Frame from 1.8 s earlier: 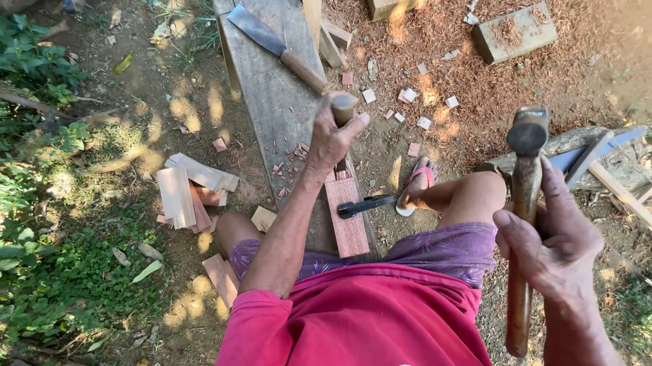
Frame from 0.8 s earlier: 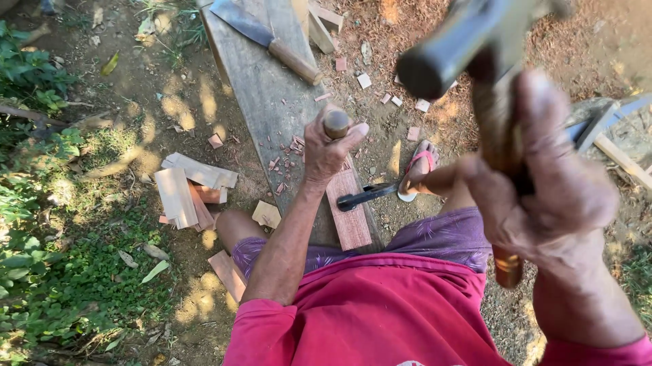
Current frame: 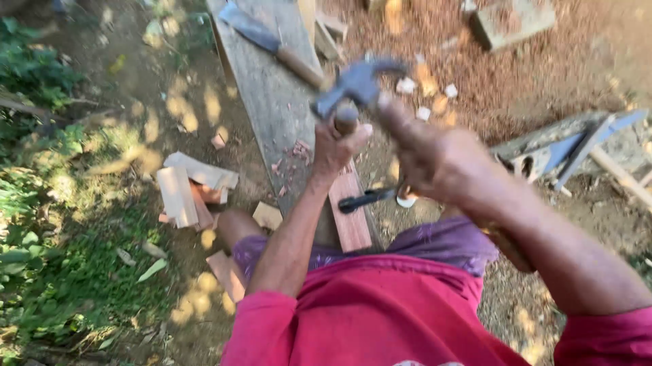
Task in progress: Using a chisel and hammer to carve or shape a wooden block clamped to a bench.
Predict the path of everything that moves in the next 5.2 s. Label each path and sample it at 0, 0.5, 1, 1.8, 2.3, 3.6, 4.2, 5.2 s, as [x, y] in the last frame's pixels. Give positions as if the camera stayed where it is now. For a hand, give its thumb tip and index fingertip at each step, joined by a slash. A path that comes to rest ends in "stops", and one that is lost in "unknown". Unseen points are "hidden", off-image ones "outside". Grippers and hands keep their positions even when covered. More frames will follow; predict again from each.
claw hammer with wooden handle: [407, 137] [402, 143] [432, 180] [481, 185] [472, 196] [469, 201] [457, 189] [389, 157]
chisel with wooden handle: [344, 130] [338, 133] [308, 169] [341, 126] [342, 125] [320, 172] [336, 128] [337, 134]
left hand: [368, 134]/[356, 121] [365, 133]/[358, 127] [347, 166]/[337, 168] [371, 118]/[361, 120] [367, 137]/[365, 131] [338, 175]/[343, 174] [363, 115]/[354, 116] [360, 119]/[359, 113]
right hand: [407, 138]/[401, 120] [392, 149]/[386, 103] [423, 189]/[429, 140] [461, 207]/[491, 144] [459, 217]/[483, 159] [455, 218]/[482, 163] [444, 201]/[466, 142] [381, 148]/[371, 104]

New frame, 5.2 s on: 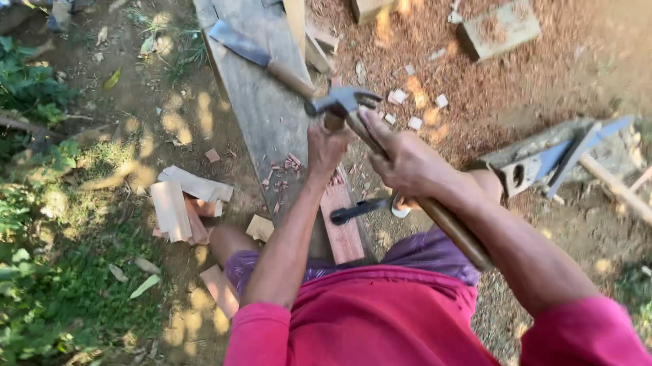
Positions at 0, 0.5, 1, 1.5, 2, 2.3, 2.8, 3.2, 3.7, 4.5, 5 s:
claw hammer with wooden handle: [385, 155] [396, 162] [459, 191] [384, 186] [399, 196] [450, 212] [473, 200] [384, 193] [375, 184] [437, 217] [450, 217]
chisel with wooden handle: [333, 130] [344, 150] [329, 150] [323, 146] [318, 143] [330, 128] [343, 153] [335, 176] [336, 165] [338, 146] [338, 172]
left hand: [356, 114]/[355, 109] [360, 147]/[354, 144] [356, 142]/[346, 145] [363, 170]/[350, 149] [340, 137]/[336, 135] [354, 117]/[345, 126] [370, 148]/[358, 148] [360, 163]/[349, 157] [354, 175]/[351, 160] [365, 136]/[352, 137] [365, 164]/[352, 164]
right hand: [377, 146]/[366, 100] [386, 167]/[380, 112] [442, 205]/[467, 142] [387, 192]/[381, 157] [406, 208]/[401, 174] [456, 208]/[439, 198] [460, 219]/[495, 165] [396, 197]/[386, 163] [389, 210]/[372, 165] [428, 229]/[441, 183] [429, 231]/[454, 180]

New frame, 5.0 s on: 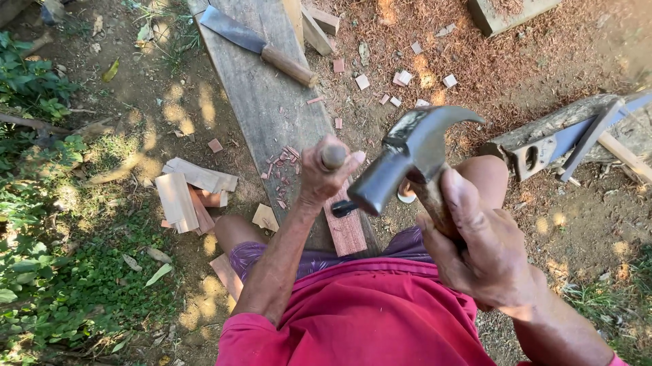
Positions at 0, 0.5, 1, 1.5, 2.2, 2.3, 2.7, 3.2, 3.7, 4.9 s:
claw hammer with wooden handle: [438, 208] [451, 208] [370, 198] [430, 219] [399, 207] [379, 204] [373, 208] [397, 202] [459, 218] [484, 210]
chisel with wooden handle: [331, 163] [323, 170] [329, 148] [335, 124] [338, 172] [336, 170] [328, 159] [319, 145] [319, 153] [336, 169]
left hand: [358, 155]/[346, 154] [353, 168]/[341, 159] [358, 176]/[348, 167] [352, 104]/[342, 108] [363, 171]/[348, 166] [362, 176]/[346, 165] [357, 172]/[345, 165] [336, 132]/[328, 143] [350, 149]/[337, 152] [366, 166]/[351, 166]
right hand: [419, 223]/[441, 170] [414, 205]/[428, 164] [391, 223]/[369, 191] [427, 229]/[437, 188] [399, 216]/[389, 176] [394, 216]/[375, 178] [394, 220]/[370, 183] [400, 225]/[385, 183] [445, 236]/[467, 185] [436, 216]/[446, 171]

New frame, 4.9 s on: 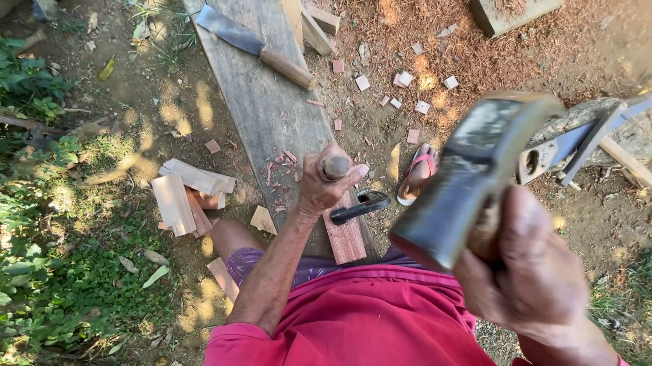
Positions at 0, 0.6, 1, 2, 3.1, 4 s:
claw hammer with wooden handle: [487, 224] [370, 209] [381, 210] [478, 198] [480, 197] [391, 202]
chisel with wooden handle: [334, 172] hidden hidden [313, 154] [330, 167] hidden
left hand: [365, 169]/[350, 169] [350, 179]/[346, 169] [352, 176]/[346, 169] [347, 148]/[334, 148] [357, 163]/[343, 162] [352, 190]/[345, 173]
right hand: [437, 226]/[449, 183] [392, 214]/[367, 180] [396, 224]/[378, 183] [461, 215]/[490, 171] [454, 212]/[472, 159] [397, 224]/[384, 176]

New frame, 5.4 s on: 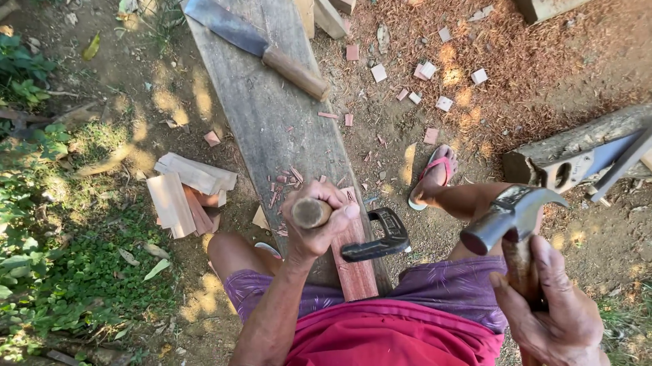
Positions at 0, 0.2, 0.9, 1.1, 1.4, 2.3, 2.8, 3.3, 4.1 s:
claw hammer with wooden handle: [521, 269] [514, 251] [516, 255] [505, 261] [500, 265] [603, 187] [438, 159] [486, 221] outside
chisel with wooden handle: [312, 212] [316, 211] [331, 166] [315, 194] [335, 145] [346, 162] [346, 146] [314, 161] [336, 174]
left hand: [352, 207]/[337, 210] [354, 207]/[338, 207] [339, 162]/[333, 156] [334, 197]/[339, 189] [366, 160]/[354, 152] [375, 158]/[365, 147] [362, 148]/[358, 142] [344, 174]/[334, 171] [357, 169]/[350, 166]
right hand: [496, 279]/[539, 242] [488, 262]/[532, 222] [490, 264]/[537, 222] [484, 267]/[523, 223] [477, 270]/[515, 225] [515, 187]/[523, 186] [425, 163]/[413, 101] [468, 234]/[494, 161] [603, 231]/[595, 233]

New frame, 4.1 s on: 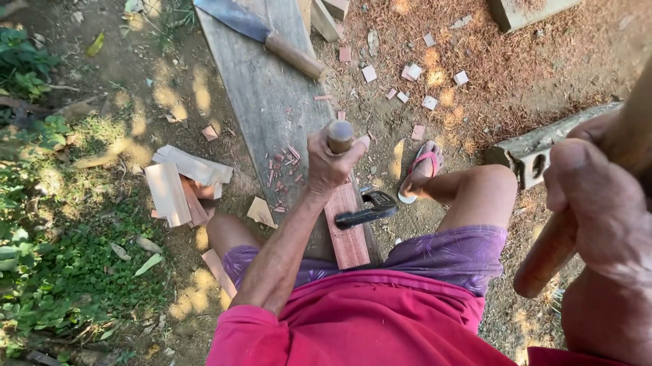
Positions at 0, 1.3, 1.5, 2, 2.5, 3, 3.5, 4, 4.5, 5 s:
claw hammer with wooden handle: [627, 147] [395, 144] [464, 64] [442, 187] [562, 89] [462, 100] [419, 124] [430, 192] [497, 192] [536, 104]
chisel with wooden handle: [339, 145] [340, 138] [338, 132] [296, 141] [334, 126] [333, 128] [332, 142] [322, 140] [336, 136] [333, 134]
left hand: [358, 139]/[352, 138] [356, 136]/[352, 126] [356, 133]/[352, 127] [313, 121]/[303, 124] [356, 120]/[349, 117] [353, 120]/[348, 124] [350, 133]/[345, 132] [337, 141]/[329, 142] [363, 132]/[350, 120] [359, 130]/[348, 120]
right hand: [572, 147]/[568, 159] [396, 150]/[376, 96] [420, 116]/[407, 55] [430, 200]/[436, 140] [499, 160]/[519, 84] [447, 109]/[432, 52] [399, 142]/[389, 74] [420, 208]/[427, 150] [471, 212]/[511, 140] [466, 132]/[481, 94]

